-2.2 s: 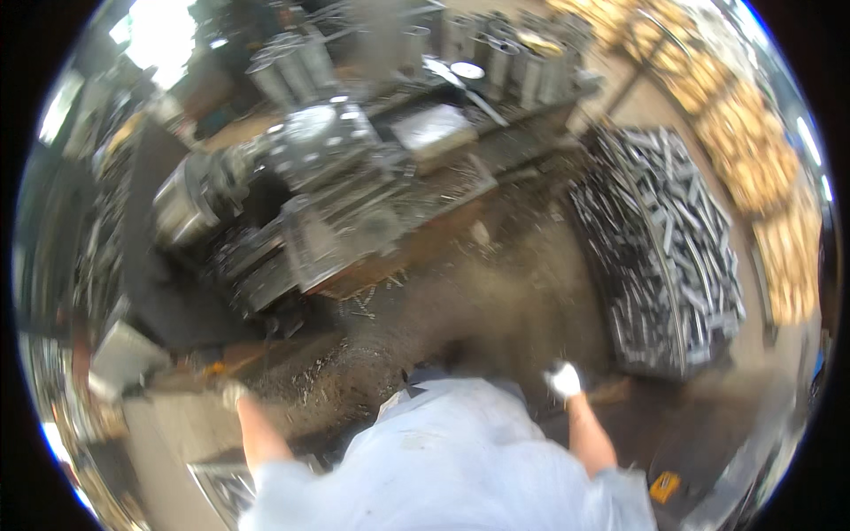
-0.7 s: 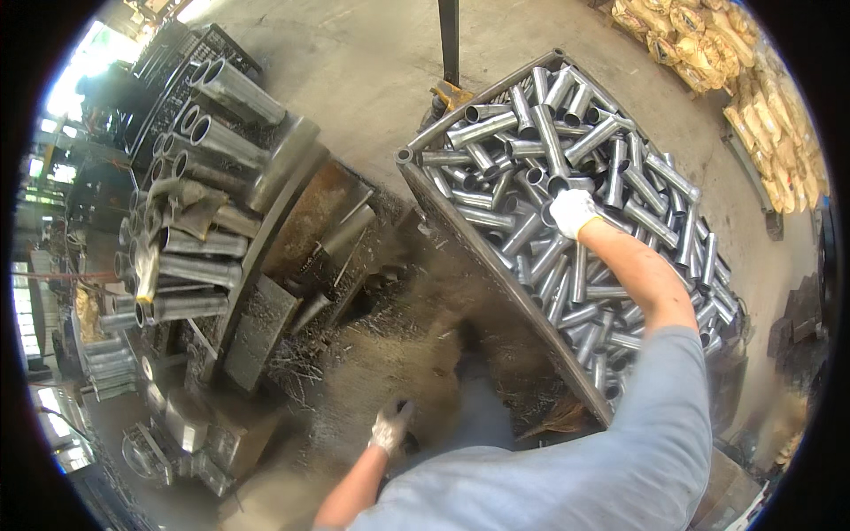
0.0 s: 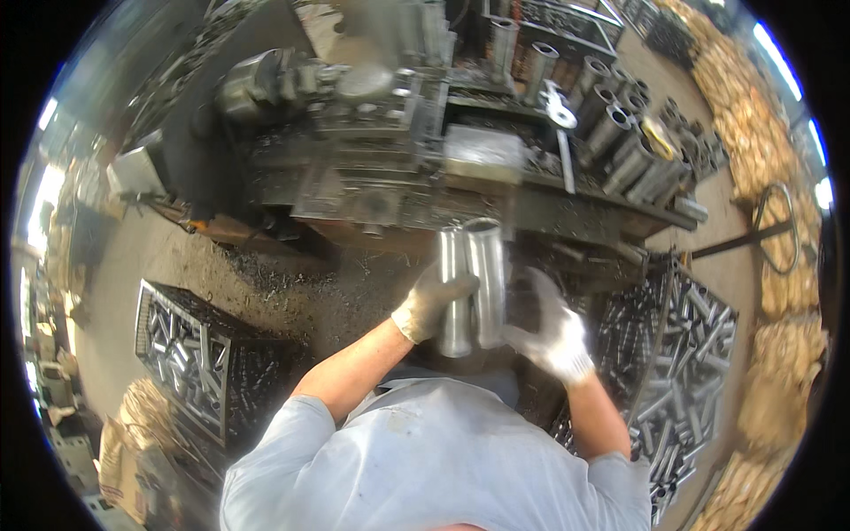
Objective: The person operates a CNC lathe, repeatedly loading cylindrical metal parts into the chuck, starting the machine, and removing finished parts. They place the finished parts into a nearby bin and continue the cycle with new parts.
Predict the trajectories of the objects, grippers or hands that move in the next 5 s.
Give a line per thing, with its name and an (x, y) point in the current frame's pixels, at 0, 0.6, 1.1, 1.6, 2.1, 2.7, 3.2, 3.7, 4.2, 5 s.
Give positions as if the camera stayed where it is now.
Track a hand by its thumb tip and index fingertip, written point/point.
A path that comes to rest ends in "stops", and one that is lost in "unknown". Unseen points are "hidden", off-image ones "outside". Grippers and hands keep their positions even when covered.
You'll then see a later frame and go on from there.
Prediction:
flared steel tube: (454, 292) (287, 159) (310, 144) stops
flared steel tube: (486, 283) (379, 187) (375, 181) stops
flared steel tube: (325, 80) (325, 80) (325, 80) (338, 73) (346, 81) (392, 73) (271, 136) (317, 227) (343, 188) (274, 208)
split metal clamping sleeve: hidden hidden hidden hidden hidden hidden (286, 145) (323, 227) (374, 209) (317, 191)
left hand: (477, 285)/(483, 266) (321, 168)/(307, 147) (287, 125)/(272, 96) (267, 85)/(254, 61) (264, 84)/(251, 60) (273, 81)/(254, 60) (258, 162)/(271, 135) (292, 200)/(311, 199) (357, 214)/(342, 164) (249, 182)/(281, 177)
right hand: (511, 329)/(525, 292) (370, 214)/(380, 177) (384, 62)/(393, 48) (344, 69)/(350, 72) (344, 41)/(358, 31) (400, 78)/(399, 62) (298, 162)/(292, 103) (314, 261)/(334, 253) (387, 225)/(398, 196) (310, 196)/(326, 195)

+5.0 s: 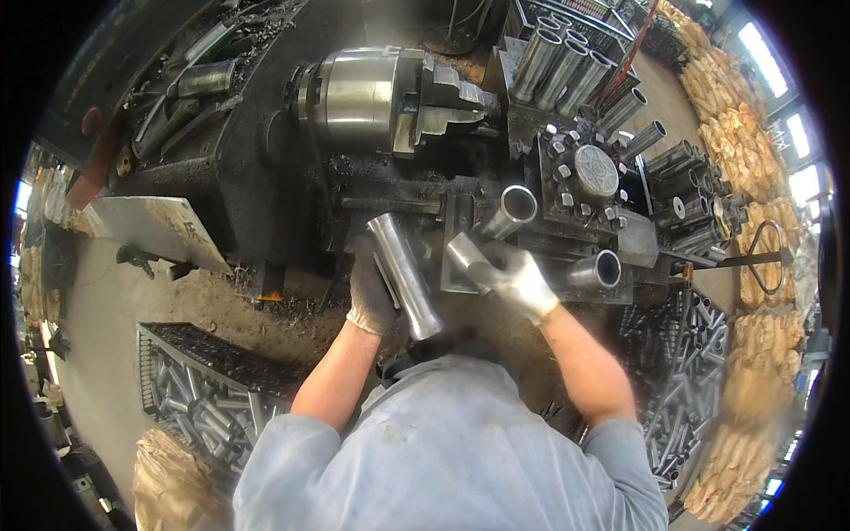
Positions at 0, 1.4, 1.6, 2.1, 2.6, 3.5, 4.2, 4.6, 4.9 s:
flared steel tube: (590, 272) (590, 272) (590, 272) (590, 272) (580, 277) outside outside stops
flared steel tube: (404, 276) (477, 114) (490, 116) (491, 112) (491, 112) hidden hidden hidden hidden
left hand: (355, 238)/(410, 236) (242, 319)/(257, 322) (248, 311)/(265, 316) (152, 91)/(128, 70) (395, 342)/(392, 331) outside outside outside outside
right hand: (472, 270)/(474, 261) (496, 140)/(494, 120) (520, 123)/(510, 87) (653, 245)/(655, 226) (572, 296)/(572, 265) outside outside outside outside

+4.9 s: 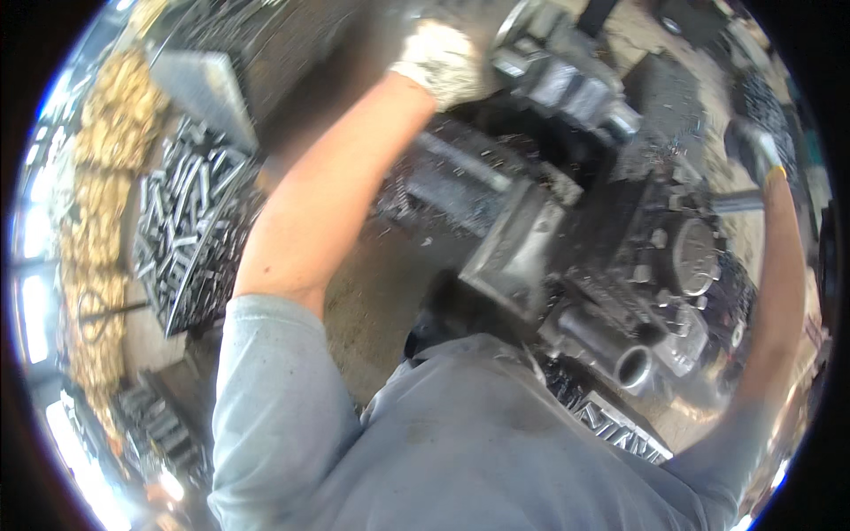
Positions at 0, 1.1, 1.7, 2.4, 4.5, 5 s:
flared steel tube: (606, 346) (606, 346) (606, 346) (606, 346) (609, 115) (610, 113)
flared steel tube: (618, 121) (797, 141) (497, 272) hidden hidden hidden
split metal clamping sleeve: hidden (778, 176) (469, 275) (467, 284) hidden hidden
left hand: (500, 83)/outside (523, 37)/outside (490, 248)/(504, 247) (481, 272)/(502, 255) (264, 209)/(286, 203) (265, 196)/(266, 196)
right hand: (738, 121)/(732, 117) (750, 183)/(791, 175) (467, 318)/(487, 311) (590, 403)/(622, 389) (621, 162)/(625, 140) (674, 143)/(683, 104)

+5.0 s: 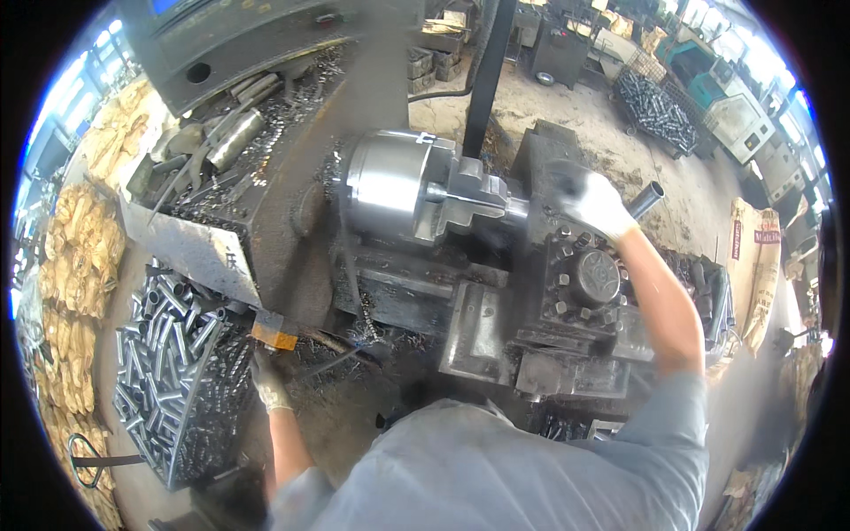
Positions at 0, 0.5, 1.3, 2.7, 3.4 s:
left hand: (255, 347)/(253, 347) (329, 68)/(323, 19) (516, 450)/(520, 439) outside outside
right hand: (557, 204)/(556, 170) (613, 431)/(618, 423) (569, 514)/(571, 511) outside unknown

